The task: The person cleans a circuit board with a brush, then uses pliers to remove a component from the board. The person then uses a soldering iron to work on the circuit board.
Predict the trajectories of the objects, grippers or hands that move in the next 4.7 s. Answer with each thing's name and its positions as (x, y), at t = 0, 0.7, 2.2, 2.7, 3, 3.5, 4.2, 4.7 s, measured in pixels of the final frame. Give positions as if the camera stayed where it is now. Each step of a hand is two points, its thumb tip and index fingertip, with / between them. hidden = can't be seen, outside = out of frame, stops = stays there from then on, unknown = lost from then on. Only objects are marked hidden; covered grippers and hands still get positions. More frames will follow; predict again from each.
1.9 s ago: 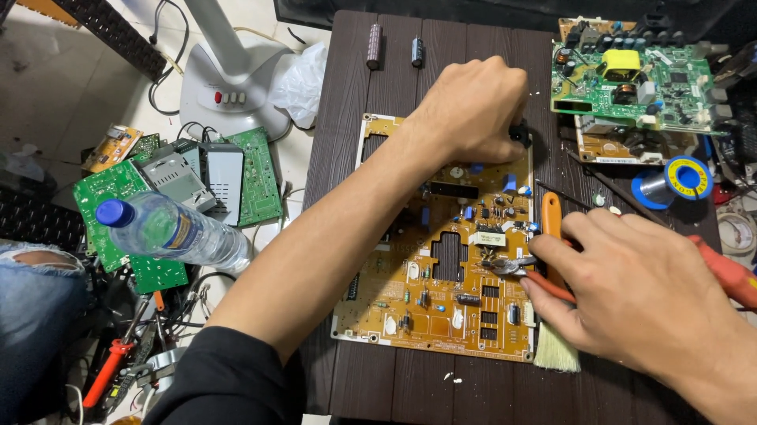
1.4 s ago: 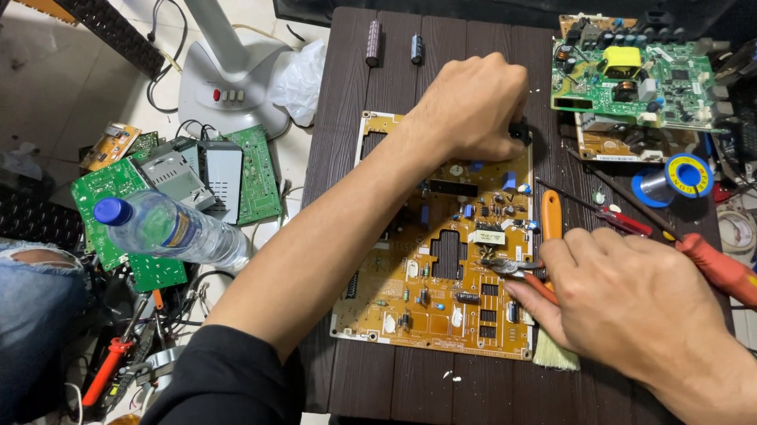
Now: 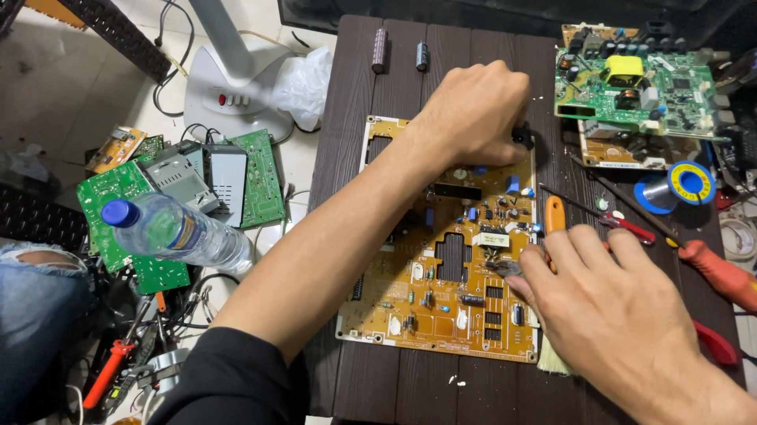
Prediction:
orange-handled side cutters: (513, 270) (509, 265) (512, 284) (504, 277) (500, 275) (506, 269) (524, 271) (626, 299)
orange-handled paintbrush: (556, 224) (556, 224) (556, 224) (556, 224) (556, 224) (563, 240) (568, 233) (578, 290)
left hand: (519, 151)/(497, 121) (520, 150)/(496, 123) (525, 154)/(500, 120) (506, 138)/(501, 115) (530, 145)/(495, 110) (506, 133)/(485, 108) (487, 137)/(482, 112) (488, 115)/(482, 115)
right hand: (506, 277)/(549, 280) (506, 271)/(556, 279) (516, 281)/(561, 300) (496, 275)/(546, 298) (505, 269)/(541, 288) (517, 265)/(544, 289) (537, 255)/(555, 283) (592, 299)/(615, 280)

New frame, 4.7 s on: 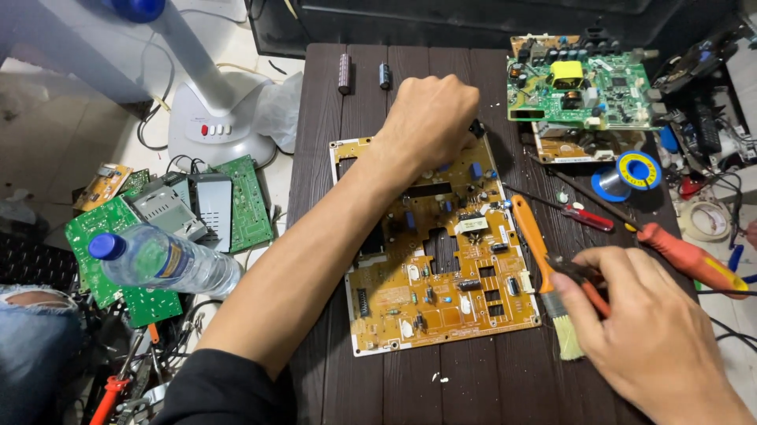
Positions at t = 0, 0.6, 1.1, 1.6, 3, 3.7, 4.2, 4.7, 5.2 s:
orange-handled side cutters: (582, 281) (566, 238) (563, 267) hidden (577, 276) stops
red long-nose pliers: (612, 294) (612, 294) (612, 294) (612, 294) (612, 294) (612, 294) (720, 307) (606, 139) (597, 136)
tiny dark electronic component: hidden hidden hidden hidden (525, 136) (516, 152) (513, 153) (511, 113) (514, 116)
left hand: (452, 124)/(445, 125) (492, 144)/(469, 122) (492, 148)/(466, 129) (500, 143)/(467, 129) (516, 139)/(522, 138) (511, 159)/(512, 157) (508, 158)/(513, 155) (503, 110)/(510, 111) (507, 117)/(511, 117)
right hand: (562, 287)/(582, 267) (554, 243)/(578, 224) (536, 259)/(534, 242) (518, 258)/(528, 236) (544, 134)/(555, 125) (610, 324)/(640, 284) (658, 341)/(653, 308) (556, 154)/(590, 132) (551, 160)/(581, 138)

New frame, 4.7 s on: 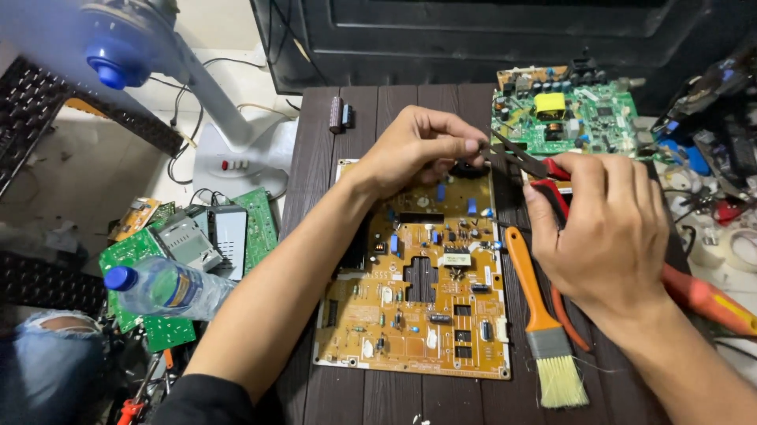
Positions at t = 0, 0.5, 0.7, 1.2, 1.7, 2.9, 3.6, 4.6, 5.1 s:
red long-nose pliers: (544, 179) (544, 174) (546, 175) (548, 179) (551, 187) (552, 195) (569, 200) (580, 188) (559, 194)
tiny dark electronic component: (485, 148) (487, 150) (486, 149) (486, 153) (489, 164) (480, 166) (484, 178) (490, 170) (490, 163)
left hand: (476, 145)/(484, 146) (480, 152)/(485, 151) (481, 153)/(485, 156) (482, 158)/(483, 163) (488, 173)/(487, 184) (475, 176)/(480, 183) (481, 192)/(485, 197) (483, 182)/(486, 184) (486, 174)/(489, 168)
right hand: (533, 186)/(565, 164) (532, 191)/(560, 168) (534, 189)/(559, 172) (526, 188)/(558, 179) (512, 198)/(556, 188) (512, 205)/(550, 195) (526, 215)/(551, 202) (539, 201)/(562, 184) (535, 206)/(548, 187)

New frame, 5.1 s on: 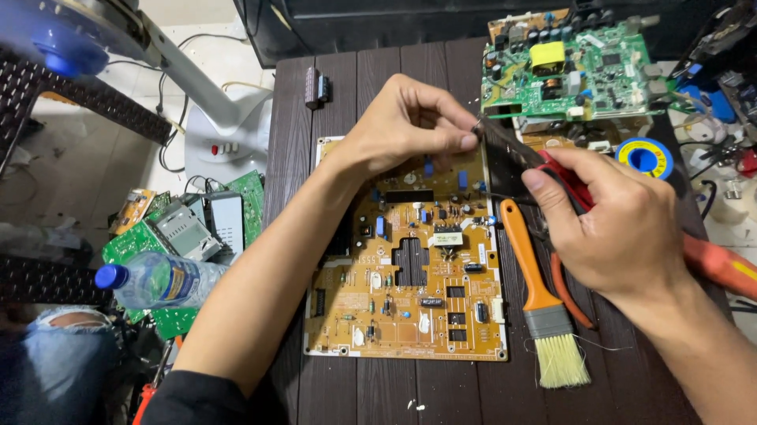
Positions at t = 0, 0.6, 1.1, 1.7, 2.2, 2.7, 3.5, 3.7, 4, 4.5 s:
red long-nose pliers: (546, 169) (542, 170) (541, 170) (541, 168) (540, 168) (545, 160) (547, 161) (549, 160) (551, 158) (556, 155)
tiny dark electronic component: (478, 131) (477, 129) (478, 132) (478, 129) (479, 130) (489, 124) (491, 123) (492, 123) (496, 122) (496, 110)
left hand: (474, 145)/(477, 138) (474, 144)/(475, 137) (477, 145)/(481, 143) (477, 141)/(488, 133) (480, 144)/(493, 132) (490, 135)/(503, 131) (489, 127)/(495, 119) (494, 127)/(497, 123) (498, 129)/(502, 126) (489, 116)/(494, 110)
right hand: (532, 176)/(547, 153) (528, 179)/(539, 162) (532, 177)/(541, 172) (530, 177)/(540, 162) (533, 174)/(536, 168) (540, 167)/(542, 174) (542, 165)/(544, 172) (540, 164)/(549, 167) (538, 165)/(547, 168) (544, 160)/(551, 153)

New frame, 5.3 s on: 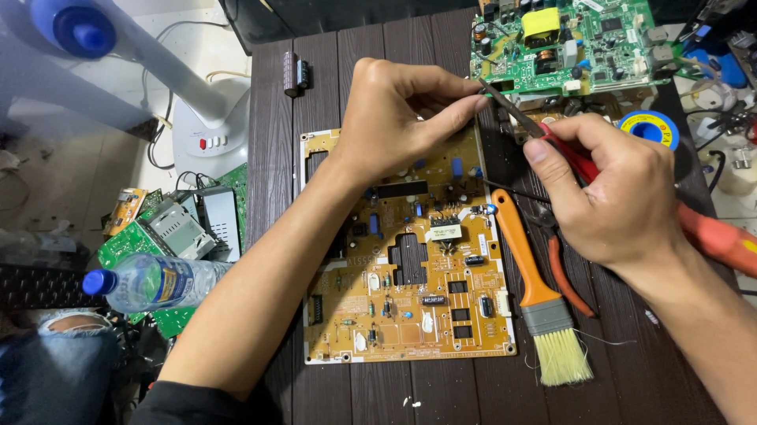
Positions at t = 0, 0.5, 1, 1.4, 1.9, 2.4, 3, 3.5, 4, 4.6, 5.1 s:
tiny dark electronic component: (486, 93) (482, 95) (482, 97) (485, 98) (489, 96) (486, 86) (480, 92) (474, 99) (471, 113) (475, 103) (475, 104)
left hand: (485, 101)/(481, 92) (482, 101)/(475, 105) (483, 103)/(478, 109) (486, 108)/(478, 112) (488, 104)/(483, 98) (483, 94)/(487, 94) (478, 96)/(481, 117) (470, 104)/(471, 125) (469, 122)/(468, 136) (476, 116)/(471, 113) (479, 115)/(470, 110)

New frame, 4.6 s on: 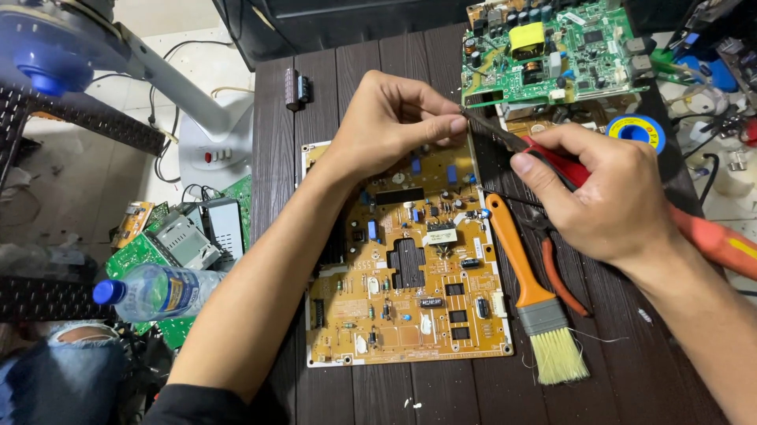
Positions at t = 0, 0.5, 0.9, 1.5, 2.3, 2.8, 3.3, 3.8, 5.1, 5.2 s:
red long-nose pliers: (532, 150) (531, 148) (532, 148) (533, 149) (535, 146) (535, 147) (534, 143) (529, 149) (544, 139) (541, 141)
left hand: (466, 127)/(462, 124) (469, 125)/(461, 121) (470, 127)/(471, 127) (469, 128)/(470, 130) (465, 125)/(468, 126) (466, 123)/(474, 117) (467, 121)/(473, 111) (463, 109)/(462, 120) (469, 122)/(467, 116) (465, 119)/(466, 106)
right hand: (522, 160)/(529, 146) (520, 160)/(532, 143) (521, 160)/(532, 139) (520, 159)/(530, 133) (521, 159)/(536, 138) (527, 157)/(531, 145) (523, 157)/(533, 146) (514, 165)/(531, 145) (529, 155)/(539, 124) (528, 158)/(538, 125)

